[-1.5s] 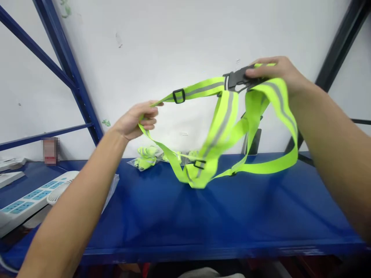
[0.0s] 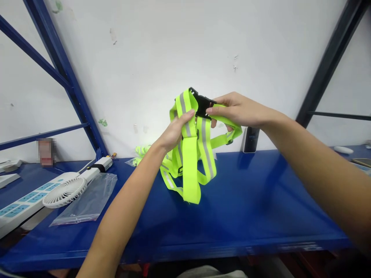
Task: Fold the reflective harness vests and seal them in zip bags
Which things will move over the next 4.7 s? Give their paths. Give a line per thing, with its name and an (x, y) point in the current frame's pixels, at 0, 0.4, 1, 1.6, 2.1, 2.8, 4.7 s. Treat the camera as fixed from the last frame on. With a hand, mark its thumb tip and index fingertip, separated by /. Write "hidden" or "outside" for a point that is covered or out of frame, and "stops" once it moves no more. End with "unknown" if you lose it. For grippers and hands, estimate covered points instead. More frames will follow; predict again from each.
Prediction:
neon yellow reflective harness vest: (192, 143) (190, 151) (185, 154) (190, 154) (193, 150) (195, 159) (197, 123)
left hand: (195, 111)/(203, 114) (185, 122)/(191, 122) (185, 112)/(185, 117) (190, 116)/(196, 119) (184, 136)/(185, 133) (181, 122)/(181, 117) (156, 149)/(161, 158)
right hand: (205, 113)/(211, 121) (207, 128)/(206, 116) unknown

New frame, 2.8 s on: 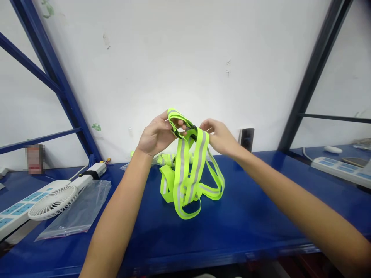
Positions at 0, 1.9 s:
neon yellow reflective harness vest: (190, 164) (192, 126)
left hand: (175, 127)/(175, 121) (151, 154)/(156, 163)
right hand: (201, 130)/(203, 130) (225, 81)/(219, 81)

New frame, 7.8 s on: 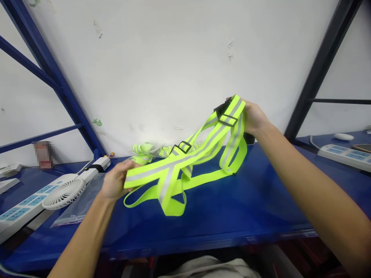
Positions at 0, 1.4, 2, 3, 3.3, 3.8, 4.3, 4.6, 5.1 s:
neon yellow reflective harness vest: (191, 157) (180, 148) (189, 142) (184, 138) (189, 163) (188, 163) (189, 169) (191, 162) (193, 180)
left hand: (139, 163)/(137, 180) (177, 116)/(176, 96) (175, 142)/(174, 146) (138, 119)/(136, 129) (168, 147)/(168, 130) (188, 140)/(166, 119) (158, 127)/(136, 119) (156, 132)/(139, 122) (179, 118)/(176, 105)
right hand: (231, 104)/(230, 102) (194, 113)/(192, 116) (200, 113)/(191, 115) (223, 110)/(212, 94) (214, 132)/(208, 116) (198, 167)/(200, 167) (209, 195)/(200, 195) (224, 191)/(217, 187) (200, 168)/(195, 152)

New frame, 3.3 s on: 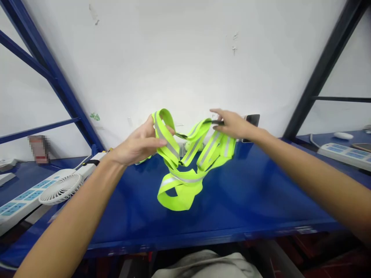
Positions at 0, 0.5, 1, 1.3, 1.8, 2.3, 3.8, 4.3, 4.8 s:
neon yellow reflective harness vest: (188, 158) (188, 159) (189, 165) (191, 158) (192, 176) (191, 133) (216, 134) (220, 149) (214, 135)
left hand: (168, 141)/(168, 123) (189, 135)/(166, 113) (157, 121)/(134, 113) (155, 126)/(137, 115) (179, 111)/(177, 98) (145, 114)/(155, 98) (211, 161)/(201, 171) (208, 224)/(198, 231) (157, 192)/(171, 173)
right hand: (214, 128)/(209, 111) (198, 162)/(200, 163) (208, 191)/(199, 191) (223, 188)/(217, 183) (200, 164)/(195, 148) (218, 98)/(218, 102) (214, 91)/(218, 100) unknown

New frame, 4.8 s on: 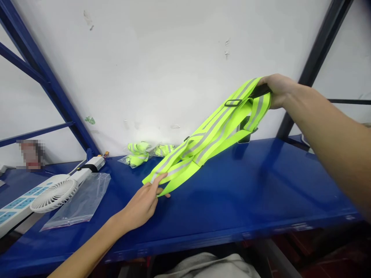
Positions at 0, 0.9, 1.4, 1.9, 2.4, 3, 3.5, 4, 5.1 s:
neon yellow reflective harness vest: (210, 137) (193, 148) (191, 169) (187, 169) (190, 173) (178, 152) (186, 146) (200, 151) (194, 172)
left hand: (154, 195)/(169, 176) (170, 187)/(162, 175) (199, 144)/(189, 122) (189, 141)/(190, 129) (194, 145)/(201, 136) (171, 113)/(167, 114) unknown
right hand: (255, 87)/(249, 90) (231, 108)/(225, 109) (202, 128)/(199, 125) (201, 141)/(194, 141) (202, 141)/(196, 138) (200, 142)/(199, 143) (215, 109)/(212, 111) (204, 128)/(203, 132) (213, 127)/(209, 124)

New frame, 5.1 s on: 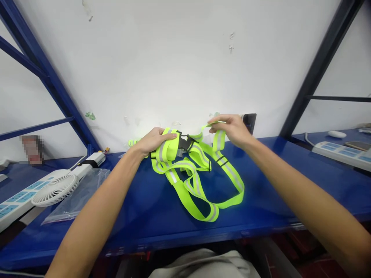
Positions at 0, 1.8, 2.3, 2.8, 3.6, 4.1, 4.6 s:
neon yellow reflective harness vest: (194, 170) (166, 126) (184, 121) (188, 128) (198, 147) (202, 148) (198, 142)
left hand: (178, 137)/(174, 142) (118, 85)/(124, 91) unknown
right hand: (214, 124)/(211, 121) (235, 150)/(233, 142) (243, 138)/(243, 142) (215, 129)/(213, 111) (185, 112)/(189, 98) (187, 113)/(193, 95) (182, 107)/(189, 90)

